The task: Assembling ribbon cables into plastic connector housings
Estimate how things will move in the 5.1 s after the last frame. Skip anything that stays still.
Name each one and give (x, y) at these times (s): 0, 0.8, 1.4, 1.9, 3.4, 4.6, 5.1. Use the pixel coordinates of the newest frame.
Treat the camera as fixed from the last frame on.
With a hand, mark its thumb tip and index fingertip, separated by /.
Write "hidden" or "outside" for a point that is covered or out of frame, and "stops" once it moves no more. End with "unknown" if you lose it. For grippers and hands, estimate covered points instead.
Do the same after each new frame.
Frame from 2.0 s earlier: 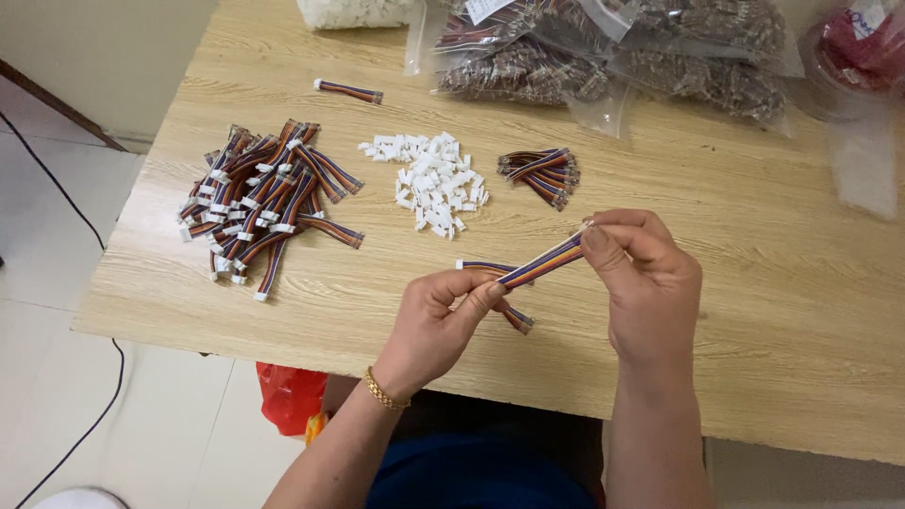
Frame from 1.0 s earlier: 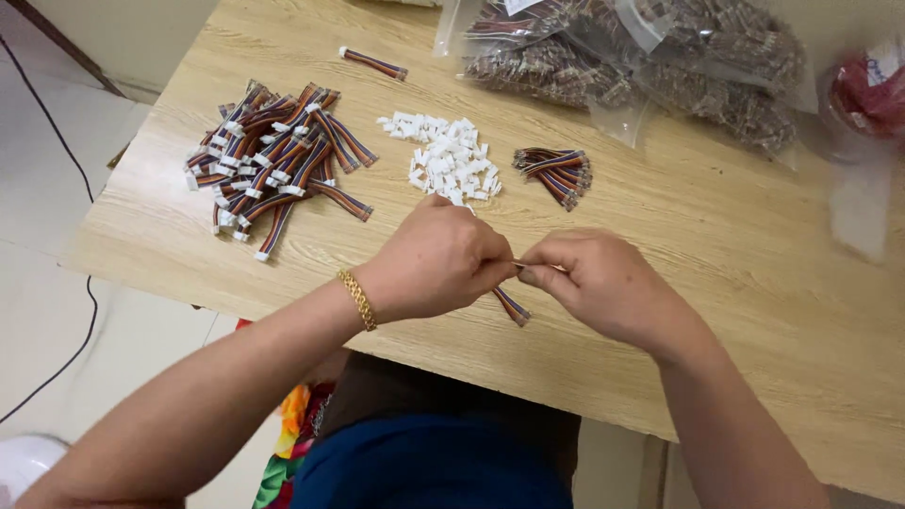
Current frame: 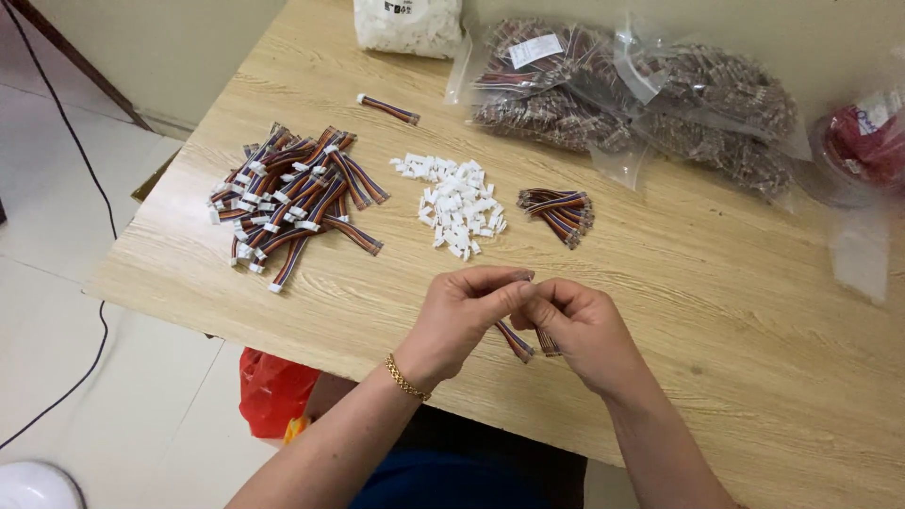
multicolored ribbon cable: (539, 315) (533, 303) (537, 302) (538, 308) (515, 294) (530, 343) (527, 341)
left hand: (533, 289)/(533, 274) (516, 281)/(522, 279) (488, 282)/(509, 246) (489, 295)/(527, 270) (442, 244)/(438, 238) (480, 313)/(495, 299) (483, 317)/(497, 303)
right hand: (523, 295)/(517, 304) (521, 296)/(523, 311) (526, 296)/(520, 304) (526, 298)/(518, 304) (503, 288)/(498, 293) (512, 336)/(510, 351) (507, 337)/(506, 352)

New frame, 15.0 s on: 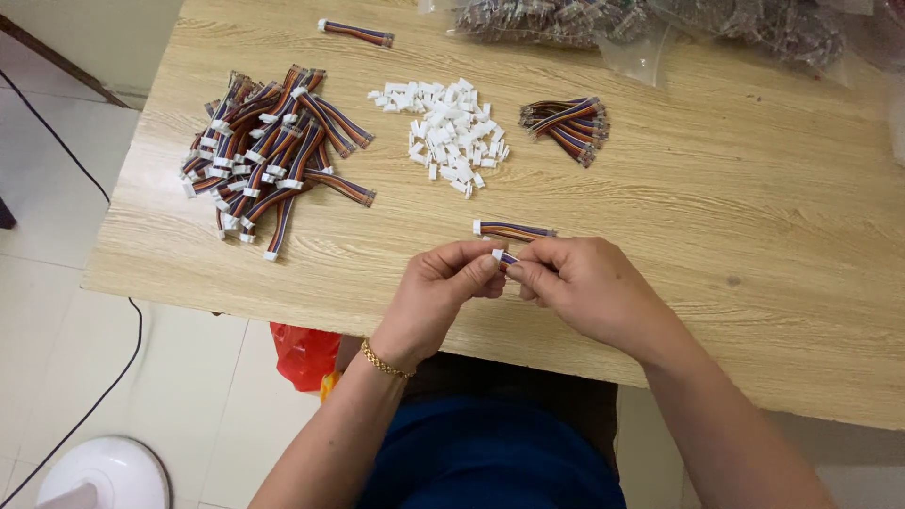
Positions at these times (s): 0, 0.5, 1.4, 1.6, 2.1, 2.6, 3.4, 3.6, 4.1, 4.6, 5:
multicolored ribbon cable: (534, 270) (540, 275) (520, 227) stops
white plastic connector housing: (498, 254) (502, 264) (477, 226) stops
multicolored ribbon cable: (564, 116) (564, 116) (563, 100) (566, 102) (550, 148) (588, 233) (584, 286) (572, 298) (553, 290) (540, 293) (562, 270)
left hand: (492, 259)/(501, 245) (506, 269)/(513, 252) (470, 220)/(472, 204) (468, 224)/(472, 207) (539, 175)/(526, 128) (562, 252)/(576, 254) (535, 291)/(532, 305) (545, 300)/(528, 312) (517, 293)/(519, 299) (524, 289)/(518, 299) (506, 251)/(534, 224)
right hand: (517, 269)/(512, 283) (522, 270)/(526, 284) (584, 104)/(595, 77) (587, 109)/(593, 93) (589, 153)/(590, 145) (600, 214)/(610, 191) (588, 288)/(580, 277) (573, 301)/(568, 308) (565, 290)/(568, 302) (537, 301)/(538, 312) (528, 256)/(534, 275)

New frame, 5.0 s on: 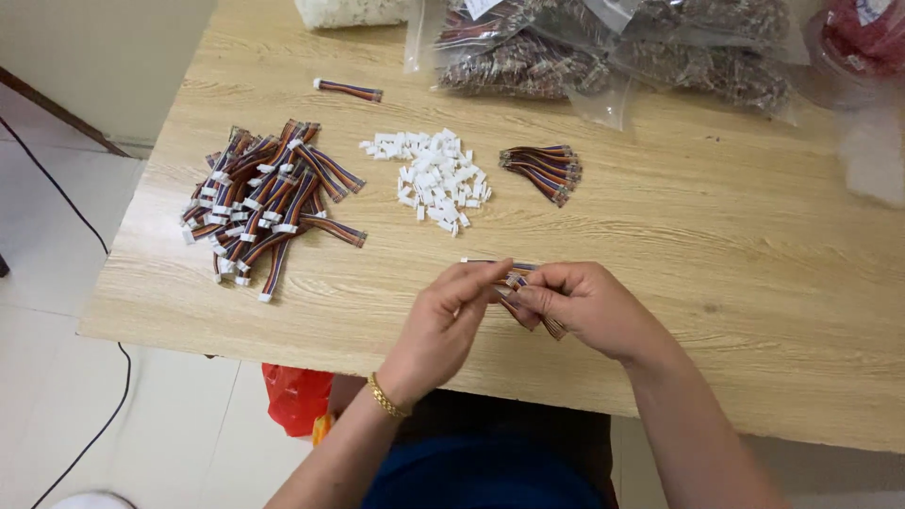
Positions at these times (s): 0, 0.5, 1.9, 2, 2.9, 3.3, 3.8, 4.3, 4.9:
left hand: (488, 288)/(512, 261) (487, 290)/(512, 263) (484, 281)/(499, 267) (485, 283)/(500, 270) (486, 291)/(499, 279) stops
right hand: (509, 291)/(515, 309) (511, 288)/(512, 302) (512, 309)/(513, 324) (512, 311)/(513, 324) (512, 313)/(508, 326) (513, 314)/(511, 330) (514, 315)/(515, 332) (520, 315)/(520, 329) (523, 314)/(521, 328)

